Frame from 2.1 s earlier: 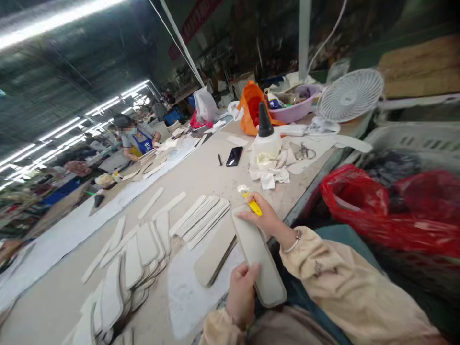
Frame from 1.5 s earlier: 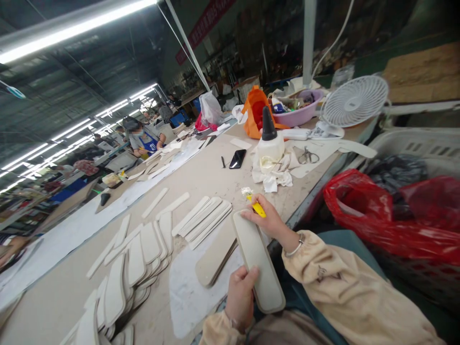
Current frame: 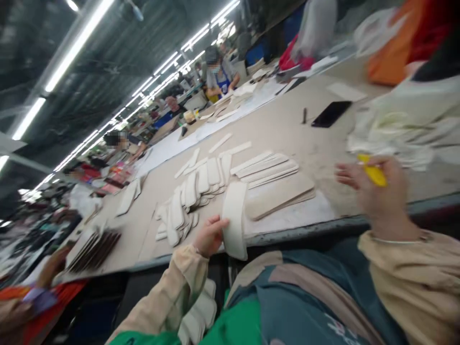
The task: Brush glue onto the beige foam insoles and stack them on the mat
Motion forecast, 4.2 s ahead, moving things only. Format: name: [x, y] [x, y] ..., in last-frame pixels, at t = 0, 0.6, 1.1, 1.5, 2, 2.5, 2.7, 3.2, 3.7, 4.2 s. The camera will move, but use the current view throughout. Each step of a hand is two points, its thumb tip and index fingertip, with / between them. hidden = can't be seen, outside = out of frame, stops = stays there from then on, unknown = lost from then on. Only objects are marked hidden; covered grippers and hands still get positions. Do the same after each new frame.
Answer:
yellow glue brush: [372, 170] hidden hidden hidden [302, 190] [268, 201] [268, 199] [319, 173] [279, 208] [271, 206]
layered cream and beige insole: [234, 218] [150, 336] [159, 330] [166, 325] hidden hidden hidden hidden hidden hidden
left hand: [228, 222]/[231, 215] [140, 326]/[145, 317] unknown

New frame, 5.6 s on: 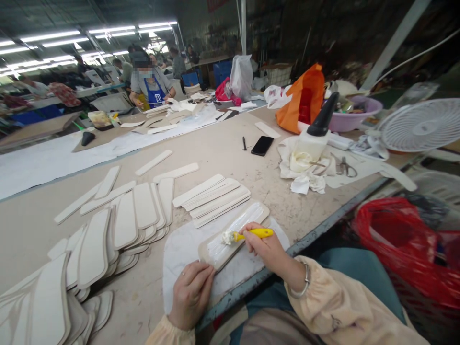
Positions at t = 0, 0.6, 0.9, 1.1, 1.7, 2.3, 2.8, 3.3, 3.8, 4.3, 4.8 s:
yellow glue brush: [249, 235] [281, 212] [294, 207] [295, 204] [305, 198] [309, 192] [285, 205] [270, 211] [268, 211] [267, 211] [279, 202]
cream foam insole: [198, 190] [198, 190] [198, 190] [198, 190] [202, 189] [195, 179] [246, 222] [238, 229] [237, 230] stops
left hand: [209, 275]/[215, 269] [210, 274]/[215, 269] [208, 276]/[213, 272] [195, 256]/[197, 250] [186, 200]/[185, 196] [176, 191]/[176, 194] [217, 238]/[217, 245] [190, 248]/[193, 244] [198, 272]/[206, 260] [201, 273]/[213, 261] [201, 272]/[212, 262]
right hand: [242, 233]/[239, 239] [277, 209]/[275, 216] [288, 203]/[284, 207] [295, 199]/[288, 202] [307, 193]/[296, 196] [307, 192]/[299, 190] [272, 211]/[279, 204] [257, 215]/[266, 213] [255, 215]/[265, 213] [255, 216]/[265, 213] [265, 206]/[274, 203]

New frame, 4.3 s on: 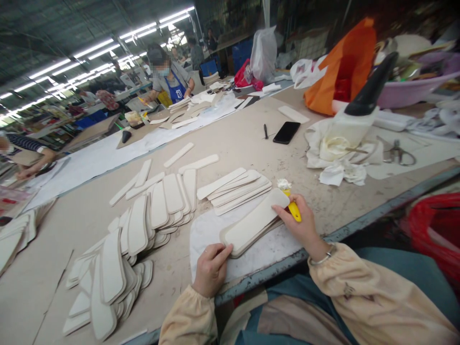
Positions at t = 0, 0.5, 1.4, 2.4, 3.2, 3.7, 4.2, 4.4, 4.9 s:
yellow glue brush: [290, 202] [304, 193] [301, 193] [296, 199] [316, 187] [342, 185] [356, 188] stops
beige insole base: [254, 237] [254, 237] [254, 237] [254, 237] [263, 226] [311, 235] [332, 245] [329, 245] [327, 247]
cream foam insole: [257, 220] [257, 221] [256, 223] [257, 223] [265, 221] [310, 232] [341, 245] [339, 245] [337, 248]
left hand: [222, 256]/[233, 247] [222, 255]/[232, 247] [222, 255]/[231, 247] [222, 254]/[231, 248] [245, 223]/[244, 209] unknown
right hand: [276, 207]/[287, 204] [288, 197]/[299, 195] [290, 199]/[295, 195] [287, 203]/[290, 200] [298, 196]/[314, 192] [324, 188]/[336, 189] [336, 188]/[347, 187] stops

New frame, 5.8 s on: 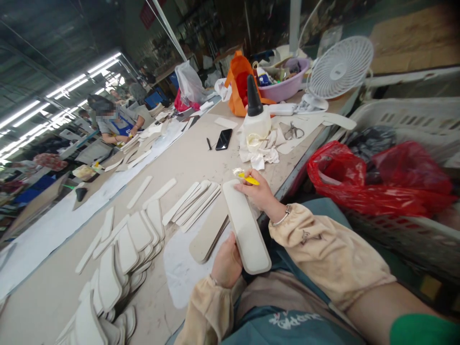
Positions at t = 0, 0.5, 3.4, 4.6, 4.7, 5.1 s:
yellow glue brush: [247, 177] [247, 180] [221, 216] [227, 194] [229, 193] [213, 239]
left hand: [235, 231]/[248, 226] [248, 233]/[250, 227] unknown
right hand: [235, 186]/[246, 181] [235, 189]/[245, 183] [220, 216]/[218, 214] [222, 193]/[226, 197] [224, 194]/[227, 194] [210, 243]/[208, 243]

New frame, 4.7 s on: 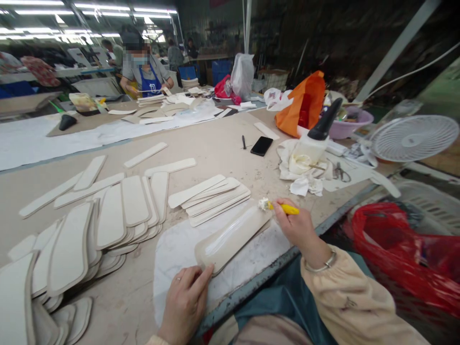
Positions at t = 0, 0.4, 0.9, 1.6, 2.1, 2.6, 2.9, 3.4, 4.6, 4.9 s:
yellow glue brush: [279, 207] [250, 256] [241, 252] [252, 243] [254, 241] [289, 216] [261, 236] [264, 245] [303, 211] [311, 210]
left hand: [202, 280]/[213, 266] [202, 280]/[212, 268] [203, 279]/[212, 271] [204, 279]/[212, 271] [203, 279]/[211, 271] [203, 279]/[210, 270] [204, 279]/[210, 270] [203, 279]/[210, 273] [204, 281]/[210, 275] [180, 227]/[178, 215]
right hand: [274, 206]/[272, 206] [246, 260]/[240, 258] [240, 244]/[239, 253] [248, 238]/[246, 247] [252, 235]/[250, 244] [284, 217]/[279, 213] [258, 238]/[254, 234] [259, 245]/[253, 242] [302, 207]/[295, 211] [309, 208]/[302, 205]

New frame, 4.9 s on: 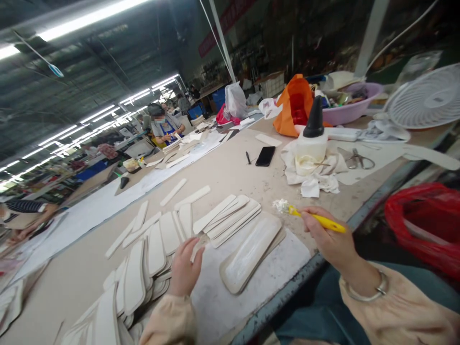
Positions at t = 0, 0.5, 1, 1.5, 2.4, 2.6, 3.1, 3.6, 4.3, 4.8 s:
yellow glue brush: [309, 217] [312, 214] [298, 215] [284, 224] [281, 225] [280, 225] [282, 225] [289, 214] [251, 252] [273, 225]
cream foam insole: [214, 214] [214, 212] [256, 242] [255, 247] [253, 248] [252, 248] [252, 249] [250, 253] stops
left hand: [202, 250]/[200, 241] [194, 229]/[197, 229] [235, 275]/[237, 288] [230, 280]/[221, 272] [223, 297]/[232, 281] stops
right hand: [305, 215]/[301, 213] [307, 214]/[301, 211] [289, 224]/[296, 216] [268, 230]/[281, 224] [266, 232]/[278, 227] [266, 232]/[278, 228] [267, 231]/[279, 227] [277, 219]/[284, 217] [249, 271]/[250, 262] [267, 241]/[269, 231]

